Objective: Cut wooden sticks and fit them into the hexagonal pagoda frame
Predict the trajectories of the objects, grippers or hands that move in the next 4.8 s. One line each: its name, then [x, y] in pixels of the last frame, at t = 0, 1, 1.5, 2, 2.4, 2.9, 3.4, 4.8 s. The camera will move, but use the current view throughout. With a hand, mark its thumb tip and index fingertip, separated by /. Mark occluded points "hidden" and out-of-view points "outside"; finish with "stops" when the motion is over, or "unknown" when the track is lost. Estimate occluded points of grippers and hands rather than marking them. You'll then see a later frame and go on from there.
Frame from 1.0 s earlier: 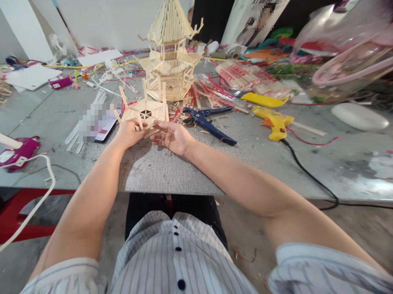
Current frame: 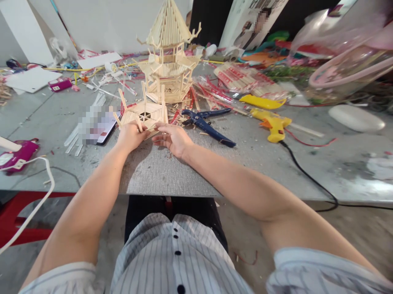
left hand: [150, 132]/[146, 136] [150, 134]/[148, 135] [149, 138]/[148, 139] [148, 142]/[144, 137] [148, 139]/[143, 139] stops
right hand: [157, 128]/[156, 125] [167, 125]/[163, 117] [163, 133]/[165, 132] stops

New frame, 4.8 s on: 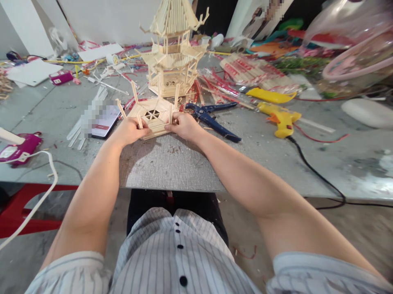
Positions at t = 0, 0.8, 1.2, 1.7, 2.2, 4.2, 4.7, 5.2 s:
left hand: [150, 131]/[147, 133] [145, 139]/[147, 131] [145, 137]/[146, 133] [146, 136]/[146, 133] [149, 134]/[145, 134] [149, 132]/[145, 135] [148, 127]/[144, 134] [148, 128]/[143, 134]
right hand: [166, 128]/[167, 127] [165, 127]/[166, 127] [165, 127]/[167, 126] [165, 128]/[167, 127] [165, 129]/[167, 127] [181, 106]/[180, 101] [180, 115]/[180, 105] [176, 115]/[178, 110]

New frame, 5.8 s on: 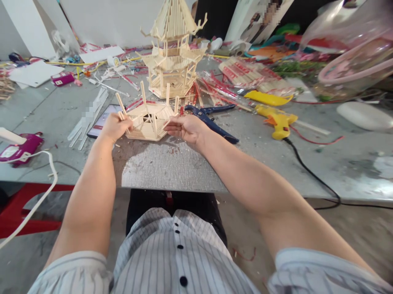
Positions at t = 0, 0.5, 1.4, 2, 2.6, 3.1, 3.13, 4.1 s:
short wooden stick: hidden hidden hidden [161, 129] [150, 135] stops
left hand: [130, 124]/[130, 130] [130, 122]/[130, 128] [153, 128]/[143, 137] [141, 117]/[139, 126] [149, 112]/[149, 123] [152, 113]/[151, 124] [152, 113]/[151, 123] [146, 111]/[147, 122]
right hand: [169, 119]/[168, 122] [165, 122]/[162, 126] [169, 113]/[172, 117] [159, 125]/[163, 127] [155, 131]/[156, 134] [156, 129]/[155, 132] [156, 129]/[155, 132] [158, 127]/[159, 132]

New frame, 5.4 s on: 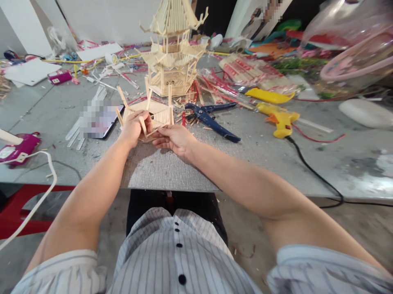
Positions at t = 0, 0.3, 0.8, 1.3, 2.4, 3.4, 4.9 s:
short wooden stick: [152, 131] [153, 131] [153, 130] [153, 130] [153, 129] [136, 100] [137, 103]
left hand: [148, 111]/[149, 122] [148, 111]/[148, 123] [148, 111]/[148, 124] [149, 111]/[149, 124] [149, 110]/[149, 124] [126, 105]/[127, 117] [130, 104]/[127, 118]
right hand: [158, 130]/[157, 131] [160, 128]/[157, 131] [159, 128]/[158, 130] [159, 127]/[159, 129] [159, 126]/[156, 130] [165, 120]/[166, 125] [160, 127]/[161, 131]

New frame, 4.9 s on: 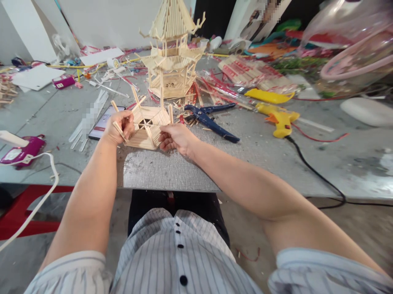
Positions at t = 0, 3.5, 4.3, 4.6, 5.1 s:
hexagonal wooden stick frame with posts: [145, 124] [136, 121] stops
short wooden stick: [137, 105] hidden [171, 116] [178, 123] [173, 125]
left hand: [131, 107]/[128, 120] [133, 102]/[134, 118] [164, 133]/[154, 140] [171, 136]/[164, 144] [169, 136]/[159, 144]
right hand: [160, 129]/[161, 132] [184, 104]/[184, 110] [175, 113]/[170, 110] [170, 120]/[163, 116] [199, 95]/[193, 94]

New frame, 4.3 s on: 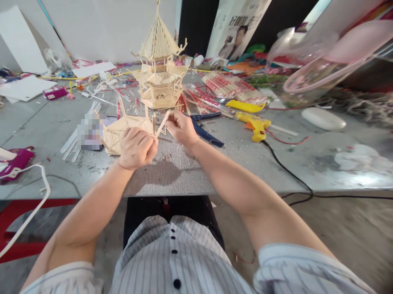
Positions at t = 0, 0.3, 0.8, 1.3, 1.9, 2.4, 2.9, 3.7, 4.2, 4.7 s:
short wooden stick: [162, 126] [169, 132] [165, 134] [167, 137] [166, 134] [153, 122] [181, 130] [176, 135] [175, 138] [174, 138]
thin wooden stick: hidden hidden hidden hidden hidden [185, 108] [185, 125] [181, 125] [179, 127] [178, 127]
left hand: [157, 142]/[147, 149] [164, 144]/[157, 152] [162, 144]/[153, 152] [163, 147]/[155, 155] [161, 145]/[153, 153] [156, 132]/[154, 143] [178, 142]/[173, 150] [175, 140]/[177, 146] [174, 140]/[173, 144] [175, 141]/[173, 143]
right hand: [166, 123]/[162, 120] [161, 129]/[155, 126] [187, 106]/[182, 106] [179, 108]/[178, 106] [185, 104]/[183, 105] [184, 115]/[190, 116] [186, 108]/[191, 115] [174, 123]/[179, 129] [172, 125]/[178, 130] [172, 127]/[177, 131]

